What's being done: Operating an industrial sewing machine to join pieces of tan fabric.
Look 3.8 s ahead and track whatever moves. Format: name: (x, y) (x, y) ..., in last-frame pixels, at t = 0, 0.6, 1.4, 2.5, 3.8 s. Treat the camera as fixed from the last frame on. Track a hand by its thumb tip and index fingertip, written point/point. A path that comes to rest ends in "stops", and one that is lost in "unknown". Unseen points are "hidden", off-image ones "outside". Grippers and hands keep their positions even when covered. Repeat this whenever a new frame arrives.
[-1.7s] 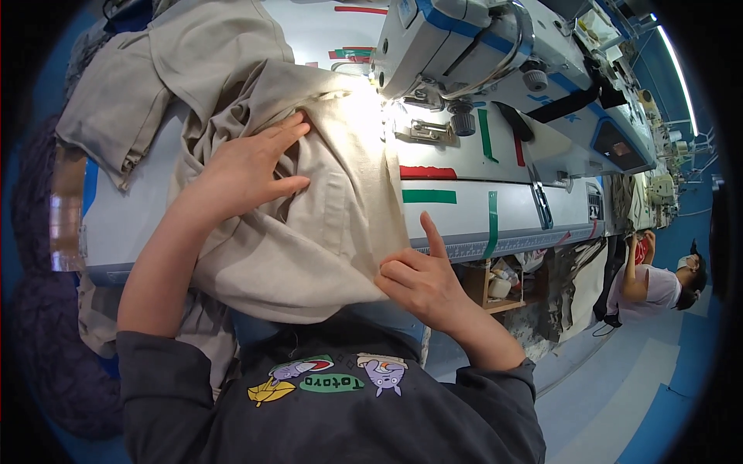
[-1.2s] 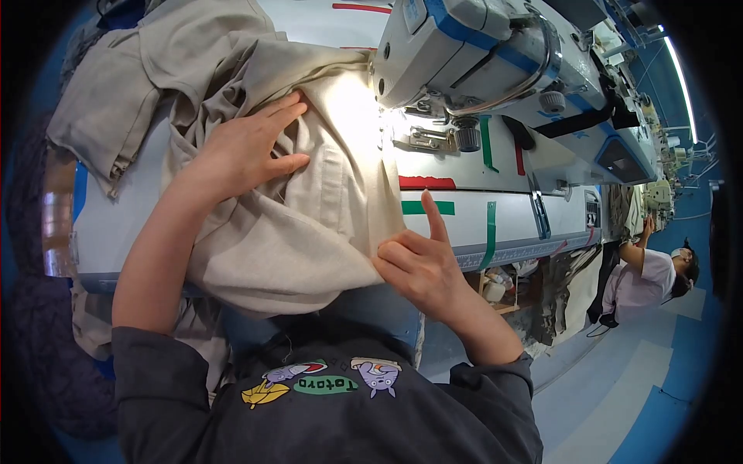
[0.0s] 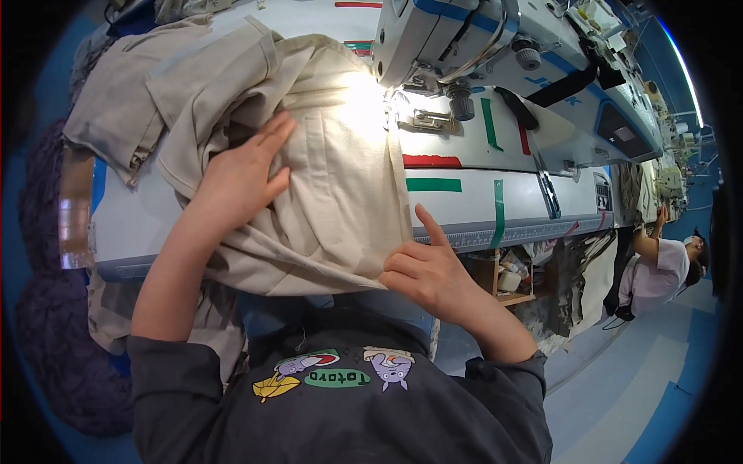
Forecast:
tan garment with strap: (296, 174) (299, 148) (298, 120) (288, 126) (281, 139)
left hand: (287, 171)/(291, 123) (290, 140)/(293, 96) (286, 107)/(287, 69) (322, 175)/(325, 135) (345, 206)/(336, 193)
right hand: (397, 278)/(393, 282) (401, 256)/(398, 259) (392, 220)/(386, 219) (383, 282)/(369, 269) (389, 288)/(367, 273)

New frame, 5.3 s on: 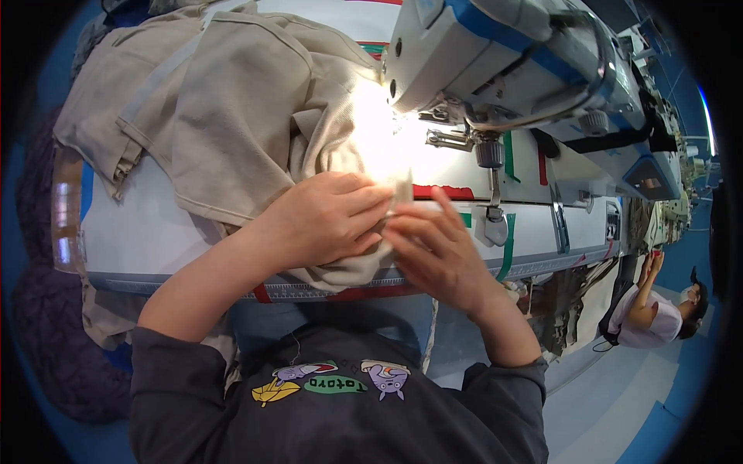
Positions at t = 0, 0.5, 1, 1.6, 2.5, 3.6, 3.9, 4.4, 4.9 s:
tan garment with strap: (279, 139) (284, 137) (281, 126) (278, 109) (271, 84) (250, 142) (211, 187) (173, 227) (216, 237)
left hand: (363, 233)/(390, 198) (359, 215)/(394, 195) (364, 202)/(398, 174) (362, 198)/(399, 175) (368, 173)/(392, 142) (211, 166)/(196, 138) (130, 224)/(110, 217) (219, 306)/(218, 271) (151, 153)/(184, 123)
right hand: (413, 252)/(394, 234) (397, 276)/(391, 268) (394, 271)/(385, 256) (398, 246)/(385, 230) (395, 193)/(389, 178) (377, 229)/(364, 222) (329, 292)/(322, 277) (391, 231)/(349, 229) (421, 286)/(404, 197)

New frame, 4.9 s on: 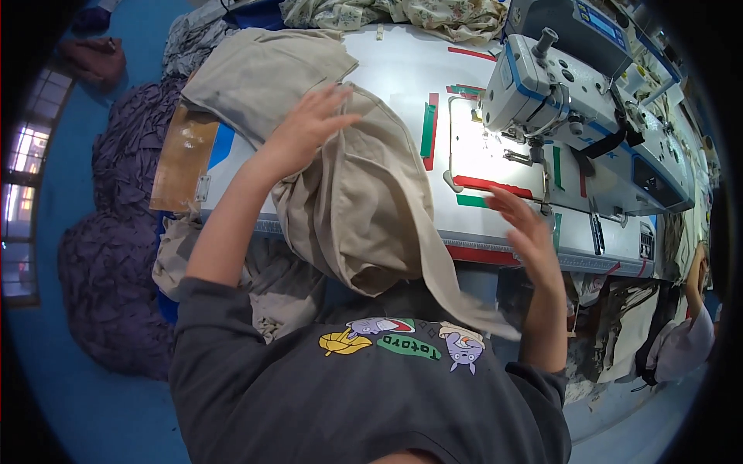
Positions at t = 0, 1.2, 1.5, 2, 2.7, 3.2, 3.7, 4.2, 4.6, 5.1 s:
tan garment with strap: (354, 197) (292, 215) (361, 228) (414, 212) (426, 207) (425, 203) (423, 186) (413, 182) stops
left hand: (317, 127)/(349, 115) (251, 135)/(263, 129) (296, 128)/(287, 122) (432, 146)/(419, 140) (465, 142)/(456, 123) (466, 142)/(459, 124) (460, 186)/(477, 166) (470, 199)/(482, 174) (462, 195)/(480, 164) (464, 189)/(478, 162)
right hand: (498, 230)/(488, 187) (340, 269)/(328, 241) (466, 262)/(456, 250) (476, 244)/(481, 198) (477, 207)/(464, 183) (483, 198)/(475, 185) (519, 194)/(515, 178) (494, 190)/(491, 178) (490, 188)/(484, 173) (490, 180)/(484, 164)

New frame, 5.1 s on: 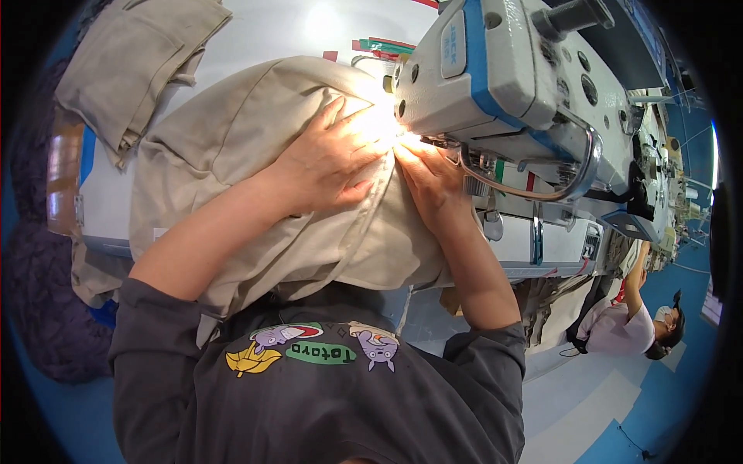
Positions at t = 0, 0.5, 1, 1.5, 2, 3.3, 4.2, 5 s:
tan garment with strap: (290, 174) (293, 176) (292, 177) (299, 184) (300, 180) (325, 186) (297, 158) (299, 146)
left hand: (365, 181)/(387, 146) (367, 175)/(387, 143) (366, 178)/(391, 142) (381, 161)/(387, 138) (367, 233)/(390, 176) (380, 66)/(368, 57) (378, 209)/(386, 148) (366, 205)/(390, 177)
right hand: (404, 165)/(396, 147) (433, 152)/(440, 136) (436, 159)/(445, 132) (379, 274)/(399, 204) (389, 285)/(384, 273) (380, 231)/(367, 212) (424, 227)/(430, 191) (397, 221)/(386, 201)

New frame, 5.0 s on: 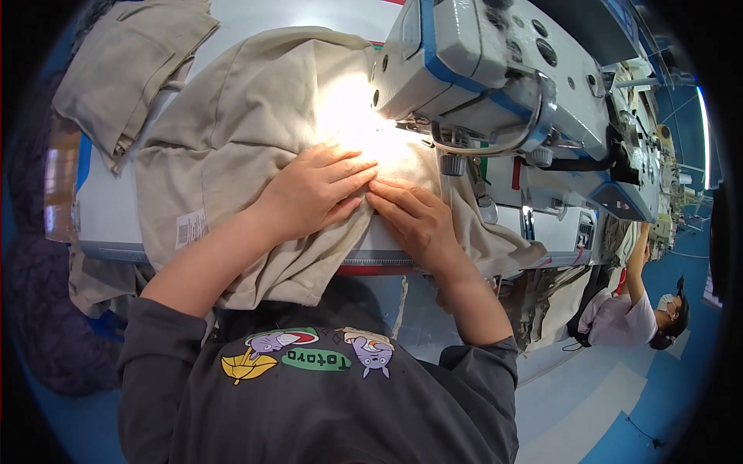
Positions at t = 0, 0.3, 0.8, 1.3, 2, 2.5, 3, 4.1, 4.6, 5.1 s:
tan garment with strap: (284, 145) (271, 132) (272, 136) (267, 117) (264, 99) (258, 108) (203, 202) (116, 299) (78, 305) (78, 305)
tan fabric garment piece: hidden hidden hidden hidden hidden hidden hidden hidden (202, 277) (97, 333)
left hand: (352, 200)/(374, 171) (353, 178)/(376, 151) (346, 214)/(370, 177) (352, 184)/(376, 146) (352, 151)/(363, 130) (355, 149)/(369, 132) (272, 280)/(276, 222) (47, 361)/(44, 357) (224, 288)/(214, 275) (72, 322)/(35, 327)
right hand: (383, 214)/(372, 195) (383, 197)/(370, 179) (383, 210)/(371, 191) (383, 185)/(376, 166) (427, 126)/(427, 117) (438, 131)/(439, 116) (370, 263)/(369, 240) (311, 253)/(291, 241) (328, 238)/(311, 229) (254, 299)/(235, 213)

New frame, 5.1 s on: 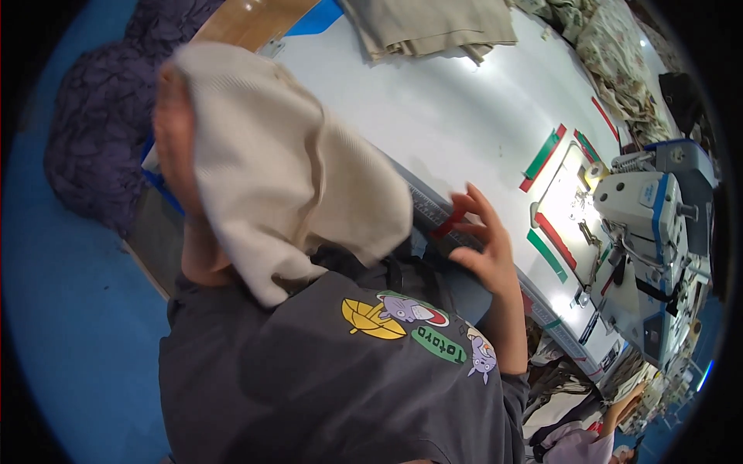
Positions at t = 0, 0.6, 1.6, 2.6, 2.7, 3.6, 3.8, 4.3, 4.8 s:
tan fabric garment piece: (290, 168) (472, 97) (534, 208) (494, 132) (486, 107) (441, 31) (442, 113) (440, 110) (543, 26)
left hand: (250, 126)/(183, 79) (389, 80)/(394, 38) (492, 312)/(492, 303) (453, 102)/(489, 101) outside (205, 51)/(214, 23) (351, 174)/(360, 152) (498, 112)/(497, 101) unknown
right hand: (444, 256)/(468, 184) (559, 149)/(576, 134) (478, 177)/(482, 150) (477, 202)/(477, 164) (503, 167)/(511, 152) (565, 108)/(563, 92) (542, 120)/(541, 109) (533, 121)/(537, 112) (632, 68)/(637, 47)

